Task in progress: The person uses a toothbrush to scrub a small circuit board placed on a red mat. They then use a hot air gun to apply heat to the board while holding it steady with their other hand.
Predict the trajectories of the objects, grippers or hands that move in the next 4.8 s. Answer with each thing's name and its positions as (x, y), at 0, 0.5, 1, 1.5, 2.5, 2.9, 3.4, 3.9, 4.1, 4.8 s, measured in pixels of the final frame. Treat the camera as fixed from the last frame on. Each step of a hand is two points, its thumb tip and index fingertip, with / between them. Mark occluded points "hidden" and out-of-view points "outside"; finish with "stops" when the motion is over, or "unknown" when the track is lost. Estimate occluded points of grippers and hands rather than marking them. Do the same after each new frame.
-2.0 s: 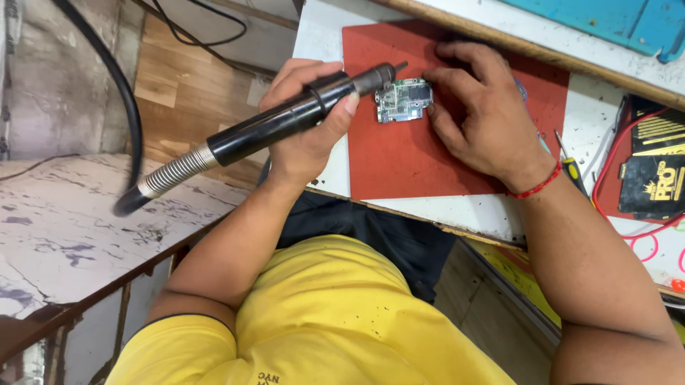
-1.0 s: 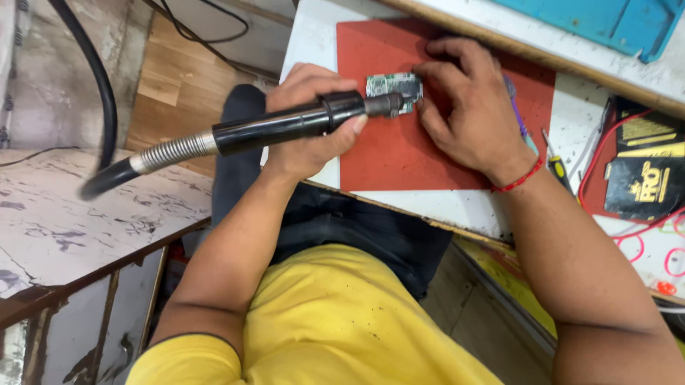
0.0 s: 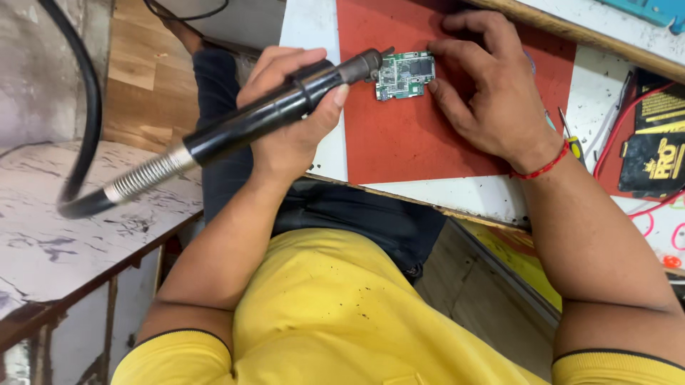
black hot air gun: (248, 122) (266, 130) (266, 147) (270, 142) (275, 145) (276, 143) (283, 144) (268, 139) (276, 145) (273, 140)
small green circuit board: (405, 75) (407, 78) (411, 83) (411, 66) (413, 60) (409, 66) (402, 74) (406, 58) stops
left hand: (356, 109)/(335, 76) (364, 103)/(343, 63) (367, 123)/(346, 84) (362, 112)/(340, 73) (367, 120)/(344, 73) (368, 121)/(345, 77) (375, 124)/(354, 77) (359, 115)/(336, 72) (366, 123)/(345, 76) (363, 122)/(343, 76)
right hand: (436, 89)/(439, 56) (436, 85)/(433, 48) (444, 91)/(449, 57) (442, 81)/(447, 52) (447, 74)/(447, 39) (440, 74)/(439, 42) (436, 85)/(431, 42) (433, 79)/(434, 32) (427, 90)/(429, 31) (430, 86)/(432, 29)

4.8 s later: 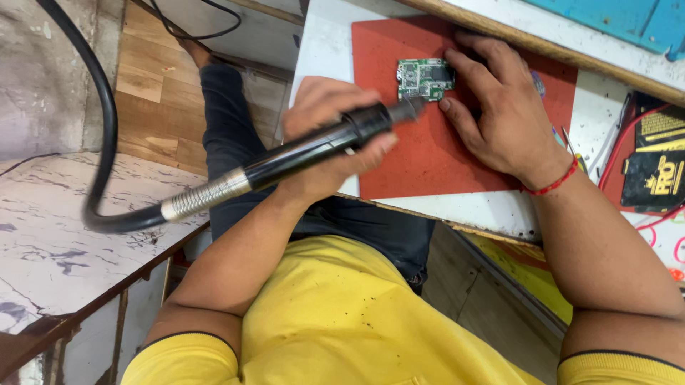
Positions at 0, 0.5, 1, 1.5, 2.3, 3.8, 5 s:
black hot air gun: (298, 153) (301, 150) (303, 148) (286, 135) (280, 142) (286, 161) (298, 152)
small green circuit board: (425, 79) (425, 78) (414, 98) (414, 96) (416, 88) (423, 82) (415, 93)
left hand: (386, 138)/(368, 94) (386, 136)/(369, 93) (392, 138)/(376, 91) (385, 121)/(363, 77) (376, 125)/(355, 80) (377, 129)/(354, 91) (386, 138)/(369, 89)
right hand: (446, 104)/(451, 51) (456, 92)/(456, 59) (448, 106)/(441, 73) (441, 105)/(447, 73) (446, 102)/(452, 72) (435, 106)/(446, 63) (446, 109)/(444, 66)

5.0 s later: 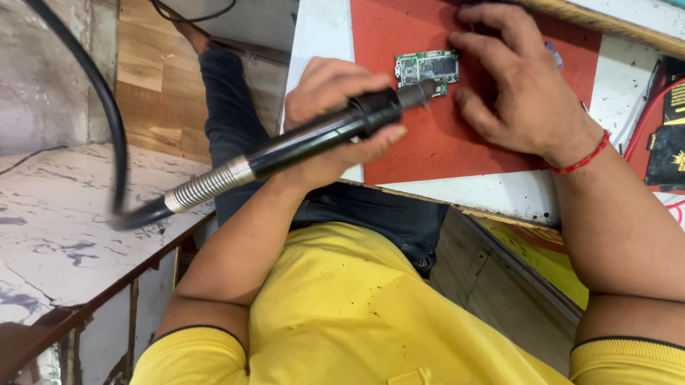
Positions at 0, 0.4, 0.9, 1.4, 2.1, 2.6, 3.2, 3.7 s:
black hot air gun: (304, 142) (293, 123) (294, 126) (309, 136) (299, 144) (285, 132) (281, 138) (290, 141)
small green circuit board: (426, 72) (430, 71) (426, 73) (425, 64) (435, 54) (437, 69) stops
left hand: (396, 122)/(376, 70) (397, 107)/(374, 55) (395, 109)/(375, 54) (399, 118)/(380, 63) (395, 123)/(374, 75) (388, 105)/(366, 67) (389, 103)/(365, 67) (396, 106)/(374, 68)

